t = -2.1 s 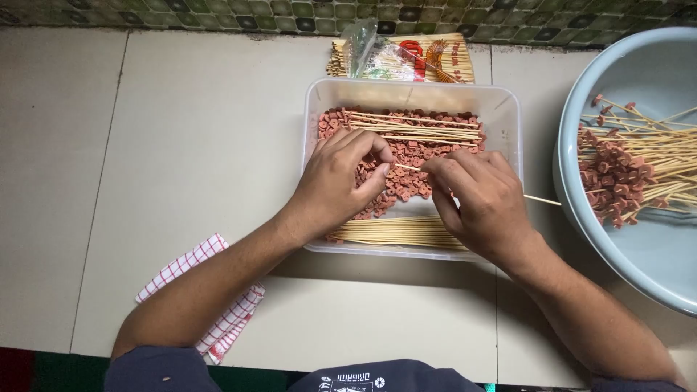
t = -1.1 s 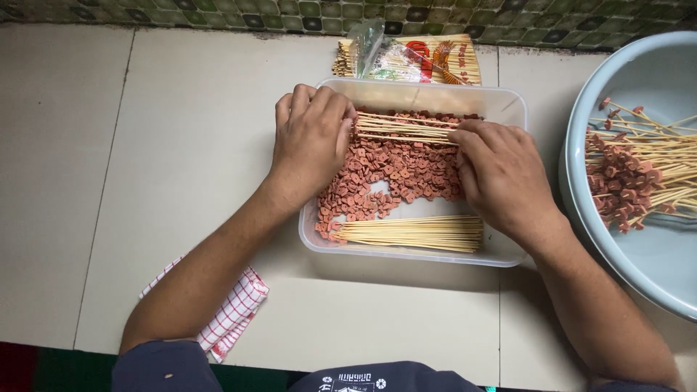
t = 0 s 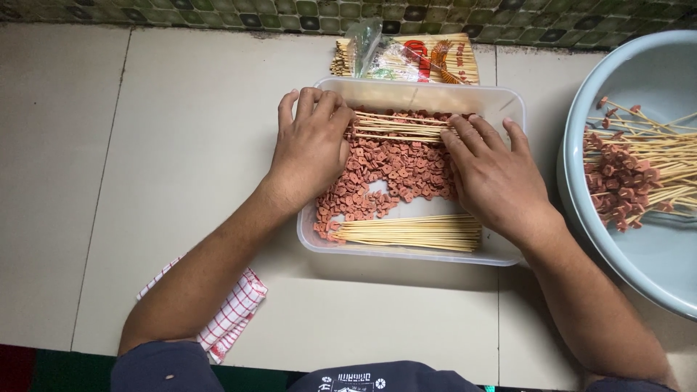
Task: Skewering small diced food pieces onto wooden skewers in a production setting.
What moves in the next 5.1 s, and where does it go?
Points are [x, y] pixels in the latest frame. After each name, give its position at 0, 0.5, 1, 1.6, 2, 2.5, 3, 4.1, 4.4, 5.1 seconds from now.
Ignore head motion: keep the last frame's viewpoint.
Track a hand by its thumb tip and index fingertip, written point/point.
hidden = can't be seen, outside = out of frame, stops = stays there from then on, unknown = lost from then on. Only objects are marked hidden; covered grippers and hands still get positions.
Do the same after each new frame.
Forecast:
wooden skewer: hidden hidden hidden hidden hidden hidden [440, 191] [467, 190] stops
left hand: [334, 137]/[348, 123] [370, 148]/[373, 126] [395, 210]/[399, 194] [381, 238]/[381, 216] [376, 242]/[379, 216] [377, 227]/[374, 218] [394, 196]/[393, 180] [345, 167]/[351, 157] [339, 163]/[345, 158] [346, 165]/[354, 153]
right hand: [459, 163]/[447, 138] [460, 157]/[450, 134] [426, 197]/[424, 195] [420, 226]/[419, 215] [420, 237]/[418, 217] [428, 226]/[421, 216] [425, 197]/[419, 190] [428, 184]/[421, 179] [429, 185]/[423, 183] [430, 180]/[423, 176]

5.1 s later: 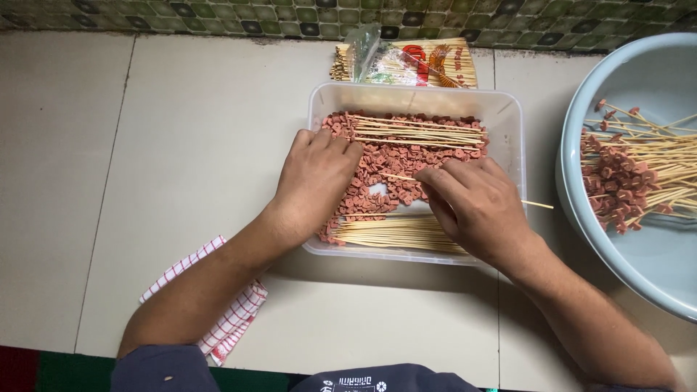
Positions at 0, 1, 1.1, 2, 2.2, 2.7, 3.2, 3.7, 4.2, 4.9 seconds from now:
wooden skewer: [467, 191] [468, 184] [467, 184] [469, 186] [469, 186] [468, 184] [467, 181] [416, 121] [407, 125] hidden
small pink sausage piece: hidden [388, 156] [388, 155] hidden hidden [387, 157] [389, 157] [343, 110] hidden hidden
left hand: [344, 167]/[352, 155] [391, 160]/[396, 129] [392, 160]/[397, 127] [400, 174]/[408, 137] [401, 179]/[407, 137] [383, 161]/[392, 150] [386, 159]/[387, 153] [337, 108]/[337, 106] [333, 117]/[329, 109] [325, 132]/[335, 129]
right hand: [428, 181]/[421, 177] [437, 169]/[429, 163] [436, 169]/[430, 163] [437, 172]/[429, 168] [437, 175]/[429, 168] [438, 173]/[430, 166] [439, 170]/[428, 161] [495, 150]/[481, 143] [455, 151]/[448, 127] [453, 162]/[445, 138]

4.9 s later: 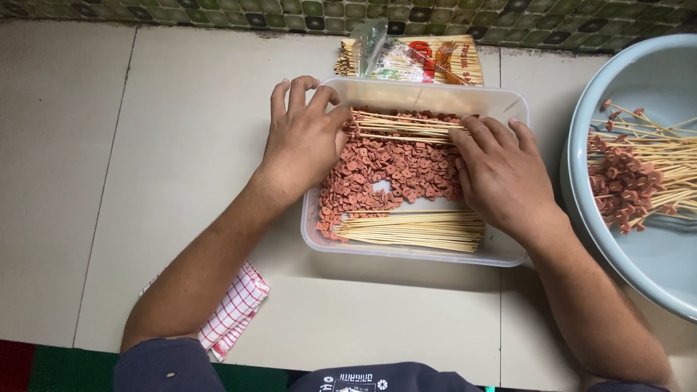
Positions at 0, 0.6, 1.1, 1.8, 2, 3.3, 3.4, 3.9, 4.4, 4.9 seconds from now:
wooden skewer: hidden hidden hidden hidden hidden hidden hidden [436, 194] [455, 185] [453, 184]
left hand: [333, 126]/[342, 124] [334, 126]/[343, 123] [348, 116]/[351, 98] [395, 210]/[401, 190] [394, 215]/[398, 196] [379, 221]/[379, 213] [379, 222]/[378, 214] [389, 197]/[385, 189] [366, 178]/[368, 161] [360, 173]/[360, 158]
right hand: [462, 160]/[454, 136] [453, 168]/[453, 138] [463, 158]/[463, 123] [425, 209]/[429, 206] [430, 218]/[429, 210] [432, 218]/[429, 211] [433, 218]/[429, 212] [432, 199]/[438, 194] [434, 182]/[436, 179] [435, 180]/[436, 179]

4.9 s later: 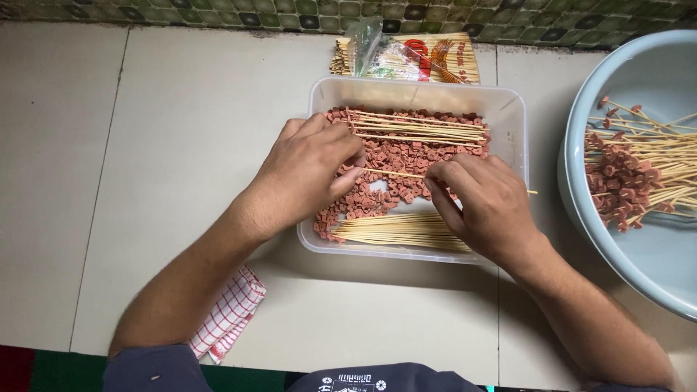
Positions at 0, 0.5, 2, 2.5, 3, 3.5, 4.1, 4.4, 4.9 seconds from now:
wooden skewer: [450, 181] [480, 187] [480, 188] [479, 187] [480, 183] stops
left hand: [356, 171]/[356, 156] [383, 183]/[381, 169] [347, 178]/[354, 173] [347, 176]/[354, 171] [382, 162]/[382, 162] [382, 163]/[382, 162] [386, 169]/[384, 163] stops

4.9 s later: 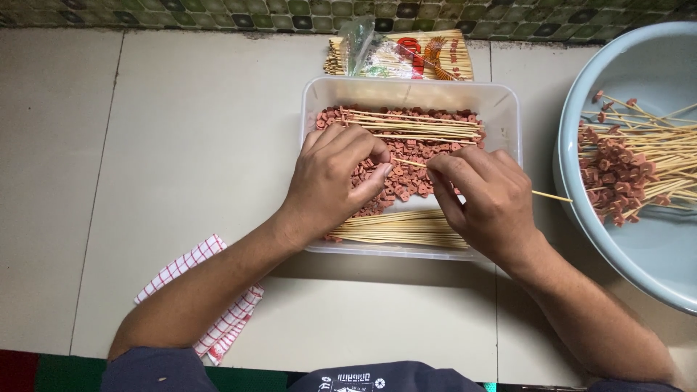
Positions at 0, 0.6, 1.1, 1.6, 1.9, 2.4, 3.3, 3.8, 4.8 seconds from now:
wooden skewer: [481, 180] [484, 181] [483, 180] [483, 180] [482, 180] [462, 164] [409, 137] [411, 142] [412, 146]
small pink sausage piece: [390, 160] [388, 162] [389, 162] [391, 164] [391, 164] [376, 155] hidden hidden hidden
left hand: [386, 170]/[382, 163] [381, 166]/[383, 158] [384, 163]/[384, 156] [386, 165]/[385, 157] [385, 166]/[385, 159] [369, 152]/[369, 148] [328, 141]/[330, 139] stops
right hand: [435, 167]/[433, 163] [435, 171]/[432, 166] [435, 170]/[433, 167] [434, 171]/[432, 167] [433, 170]/[430, 168] [449, 162]/[442, 153] [450, 168]/[437, 150] [446, 169]/[434, 150] [440, 184]/[434, 155]

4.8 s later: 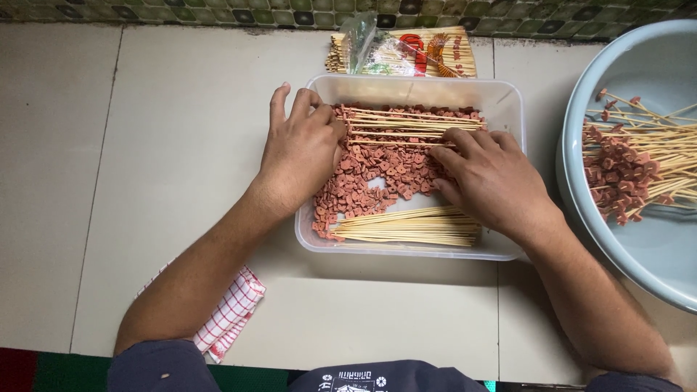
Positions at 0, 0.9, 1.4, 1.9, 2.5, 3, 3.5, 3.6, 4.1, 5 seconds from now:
wooden skewer: hidden hidden hidden hidden [447, 183] [453, 177] [477, 184] stops
left hand: [330, 139]/[333, 139] [382, 211]/[381, 197] [374, 226]/[376, 202] [374, 223]/[374, 204] [388, 195]/[384, 180] [365, 181]/[363, 165] [354, 195]/[362, 183] [346, 196]/[357, 186] [349, 192]/[356, 190] [378, 161]/[385, 162]
right hand: [442, 182]/[437, 153] [425, 207]/[418, 205] [428, 216]/[423, 210] [431, 215]/[426, 208] [422, 187]/[422, 187] [434, 174]/[429, 174] [430, 182]/[424, 182] [431, 183]/[424, 182] [429, 183]/[425, 179] [432, 170]/[433, 168]

